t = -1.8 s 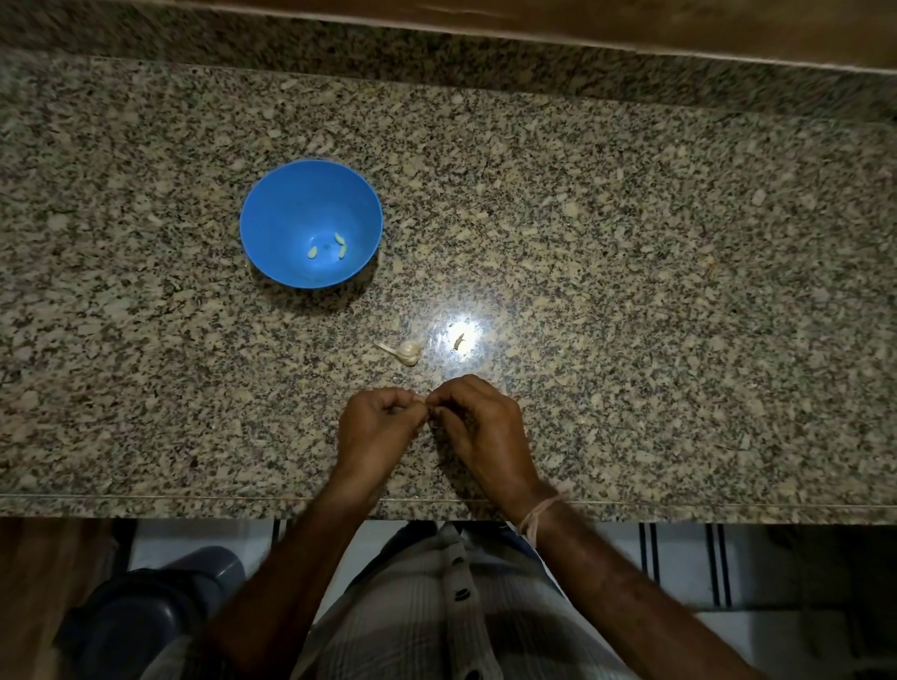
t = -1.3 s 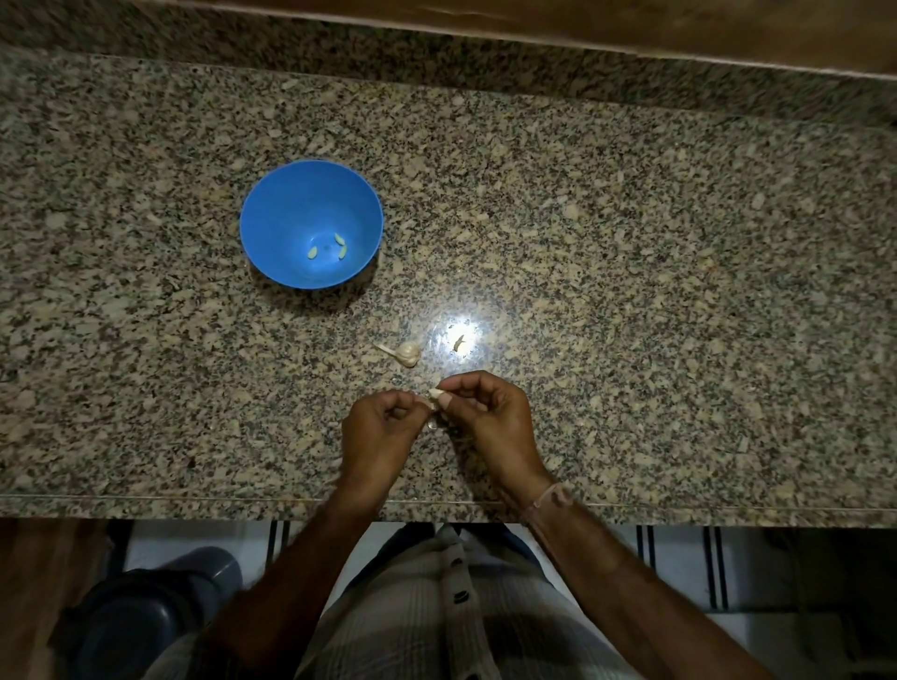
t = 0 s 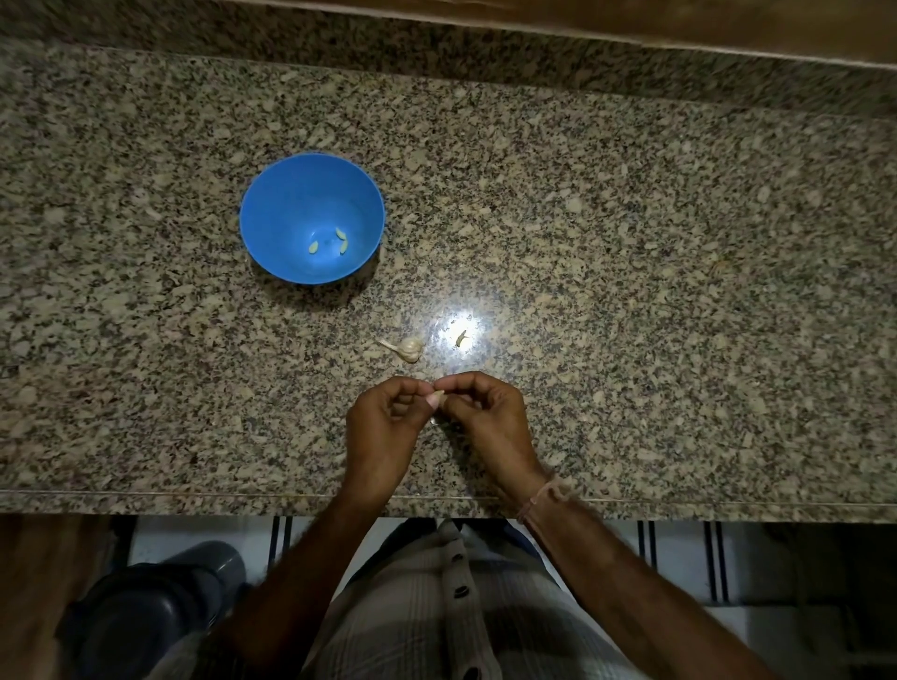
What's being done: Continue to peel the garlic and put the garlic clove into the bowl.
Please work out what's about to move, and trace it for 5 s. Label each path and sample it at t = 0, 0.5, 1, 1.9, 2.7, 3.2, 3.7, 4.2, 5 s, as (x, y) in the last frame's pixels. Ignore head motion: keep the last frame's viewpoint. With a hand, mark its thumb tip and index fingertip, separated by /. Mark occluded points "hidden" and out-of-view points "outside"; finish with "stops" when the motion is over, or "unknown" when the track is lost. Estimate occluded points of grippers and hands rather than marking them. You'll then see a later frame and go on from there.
garlic clove: (436, 400) (431, 398) (433, 394) (435, 392) (448, 387) (435, 386) (431, 388) (419, 379) (423, 383)
left hand: (434, 396)/(432, 393) (417, 391)/(425, 396) (426, 392)/(431, 388) (423, 377)/(431, 398) (402, 390)/(421, 377) (427, 396)/(432, 383) (430, 398)/(433, 385) (415, 383)/(427, 381) (422, 387)/(431, 386)
right hand: (436, 400)/(438, 390) (436, 396)/(431, 389) (443, 394)/(438, 393) (441, 392)/(433, 385) (451, 393)/(445, 377) (444, 395)/(442, 386) (439, 389)/(439, 385) (453, 393)/(438, 386) (437, 379)/(433, 385)

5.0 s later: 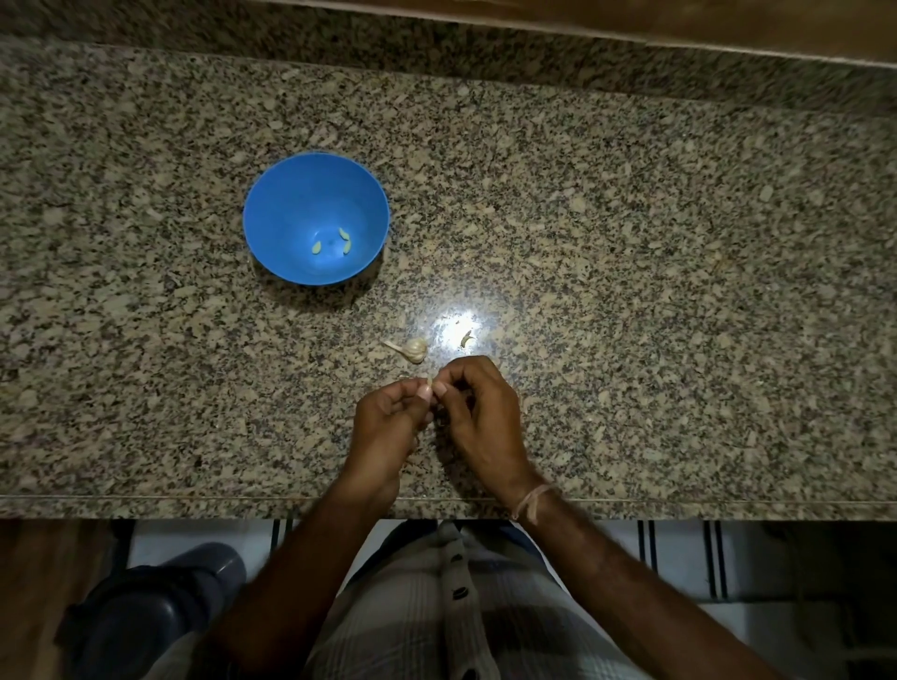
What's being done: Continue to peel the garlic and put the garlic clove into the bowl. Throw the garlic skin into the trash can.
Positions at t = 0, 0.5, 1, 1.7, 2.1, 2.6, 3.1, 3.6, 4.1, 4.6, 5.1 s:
garlic clove: (429, 384) (427, 389) (364, 384) stops
left hand: (427, 389)/(436, 387) (418, 388)/(421, 389) (363, 394)/(351, 378) (417, 438)/(400, 409) (471, 433)/(429, 383) (446, 409)/(454, 407) (395, 423)/(399, 425) (387, 417)/(388, 420) (389, 424)/(388, 428) (189, 614)/(184, 629) outside
right hand: (443, 381)/(439, 387) (435, 385)/(433, 382) (485, 391)/(477, 365) (570, 396)/(571, 363) (487, 348)/(479, 327) (482, 404)/(467, 380) (449, 434)/(430, 408) (422, 414)/(424, 411) (428, 414)/(417, 417) (215, 587)/(205, 610) outside

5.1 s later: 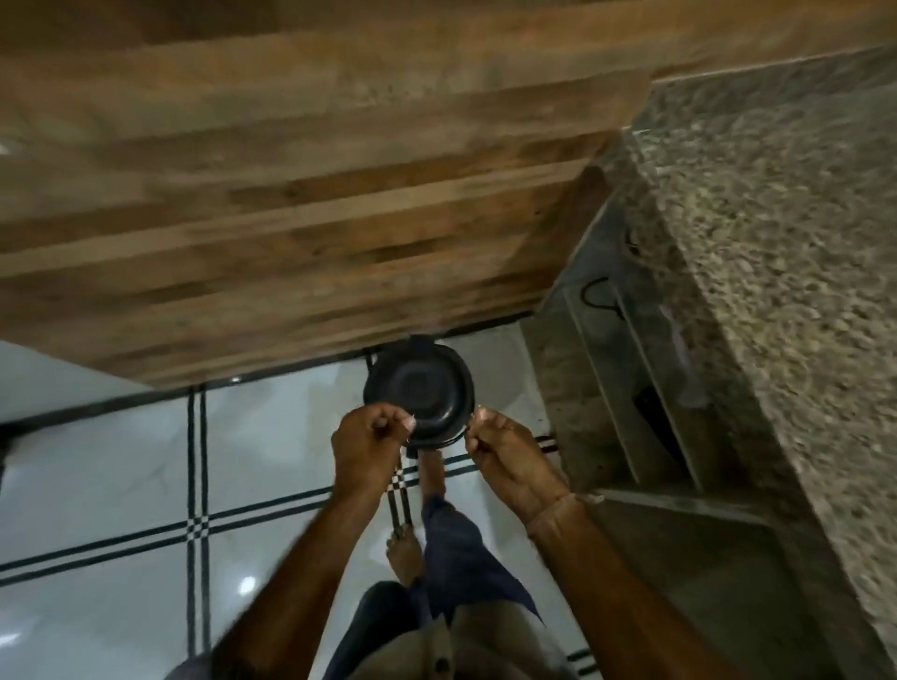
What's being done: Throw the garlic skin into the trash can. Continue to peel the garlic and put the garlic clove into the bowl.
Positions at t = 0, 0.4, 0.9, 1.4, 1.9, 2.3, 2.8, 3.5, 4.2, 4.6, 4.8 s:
left hand: (412, 421)/(412, 423) (389, 406)/(385, 411) (413, 400)/(409, 402) (435, 364)/(420, 375) (660, 462)/(658, 431) outside outside outside outside outside outside
right hand: (472, 423)/(470, 422) (425, 421)/(421, 415) (436, 399)/(432, 402) (454, 355)/(437, 362) (671, 486)/(660, 457) outside outside outside outside outside outside

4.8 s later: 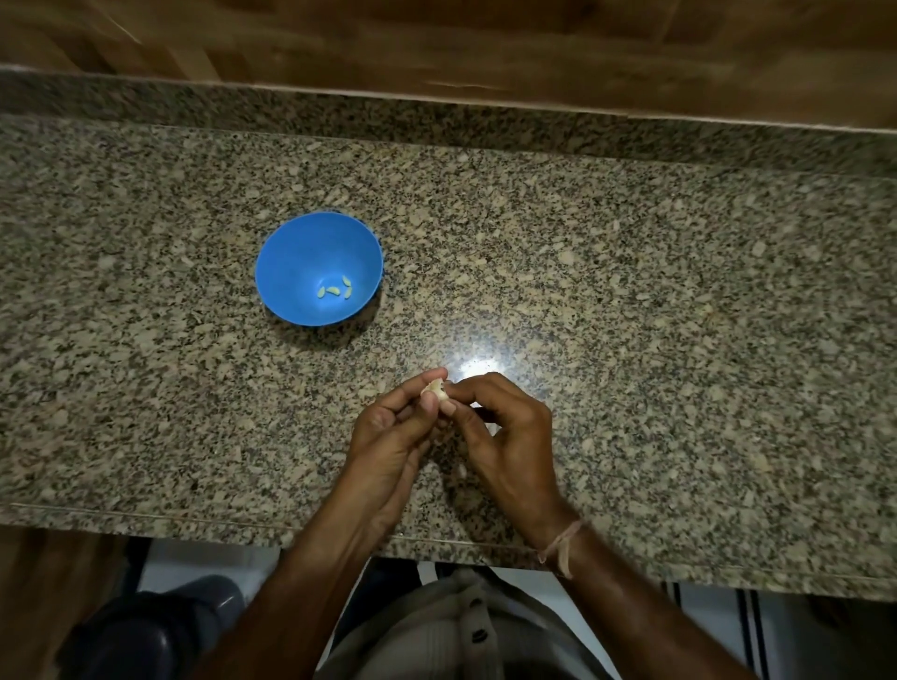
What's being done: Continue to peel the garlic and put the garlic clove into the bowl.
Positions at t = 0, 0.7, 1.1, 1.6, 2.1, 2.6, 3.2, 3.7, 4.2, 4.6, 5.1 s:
garlic bulb with stem: (436, 391) (431, 405) (413, 385) (406, 386) stops
left hand: (437, 396)/(444, 372) (433, 406)/(435, 387) (424, 389)/(417, 373) (433, 452)/(425, 436) (441, 459)/(425, 435) (435, 457)/(428, 441) (438, 461)/(438, 477) (441, 450)/(443, 481) (438, 446)/(445, 481) (427, 440)/(439, 476) (444, 456)/(434, 474)
right hand: (448, 399)/(445, 392) (441, 405)/(438, 399) (460, 419)/(461, 424) (479, 455)/(474, 459) (473, 455)/(475, 458) (483, 457)/(471, 458) (440, 470)/(438, 487) (451, 458)/(462, 483) (461, 444)/(464, 483) (453, 441)/(459, 471) (449, 443)/(456, 466)

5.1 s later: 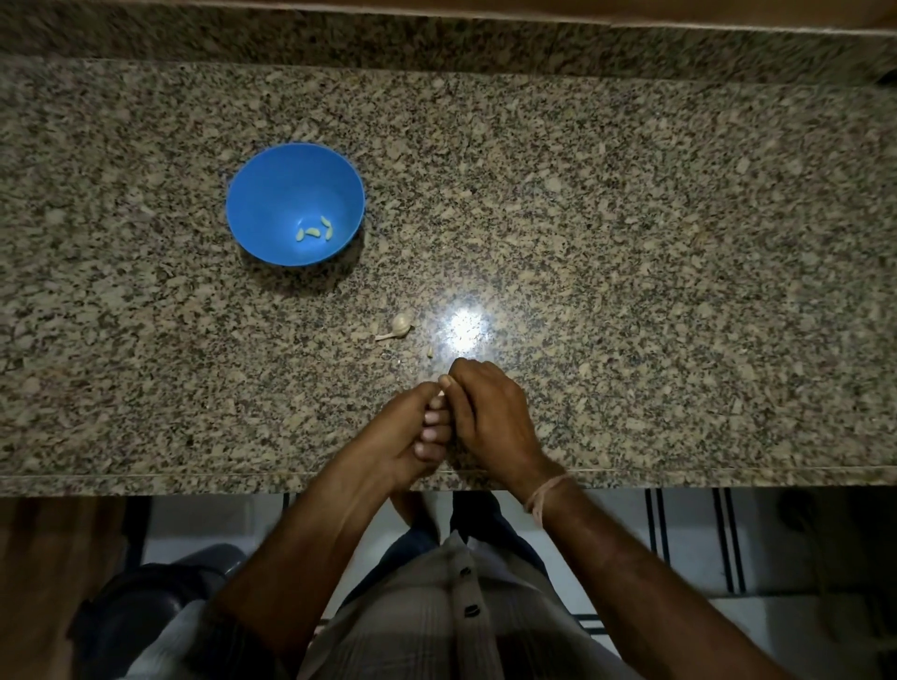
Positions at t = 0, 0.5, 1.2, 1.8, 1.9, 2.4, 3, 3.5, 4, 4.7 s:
garlic clove: (442, 393) (440, 391) (447, 384) (448, 384) (449, 386) (445, 383) (441, 382) (415, 376) stops
left hand: (445, 389)/(437, 405) (442, 381)/(435, 405) (445, 361)/(436, 404) (441, 378)/(442, 387) (441, 379)/(444, 384) (439, 385)/(440, 385) (435, 382)/(439, 386) (407, 375)/(412, 375) (416, 376)/(421, 365) (413, 376)/(415, 367)
right hand: (450, 374)/(459, 395) (450, 372)/(458, 394) (452, 372)/(453, 399) (458, 369)/(465, 402) (456, 370)/(457, 401) (451, 376)/(450, 401) (450, 365)/(457, 398) (456, 374)/(446, 378) (430, 374)/(427, 364) (433, 378)/(432, 364)

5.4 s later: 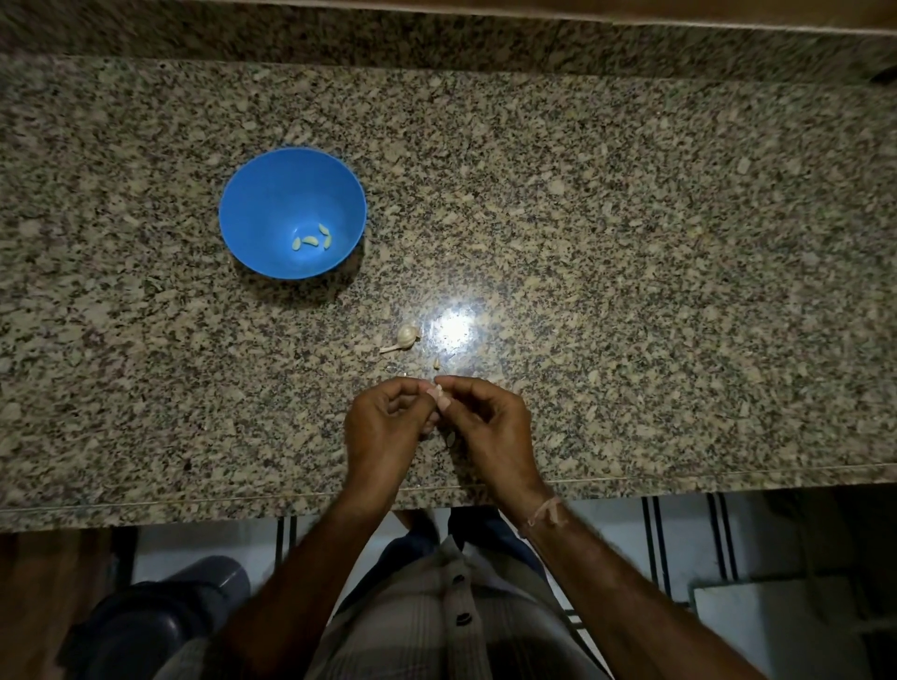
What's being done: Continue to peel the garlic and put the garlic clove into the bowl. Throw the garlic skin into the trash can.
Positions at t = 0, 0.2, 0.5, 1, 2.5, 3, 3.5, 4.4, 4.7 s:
garlic clove: (437, 393) (443, 394) (442, 389) (414, 389) hidden hidden (360, 406) hidden hidden
left hand: (430, 392)/(436, 389) (420, 387)/(429, 406) (437, 385)/(439, 377) (416, 388)/(418, 375) (433, 414)/(422, 388) (426, 400)/(431, 404) (409, 429)/(421, 427) outside outside
right hand: (444, 399)/(441, 382) (447, 399)/(446, 376) (444, 396)/(450, 381) (444, 402)/(440, 375) (461, 415)/(461, 422) (455, 401)/(443, 386) (485, 419)/(476, 424) outside outside

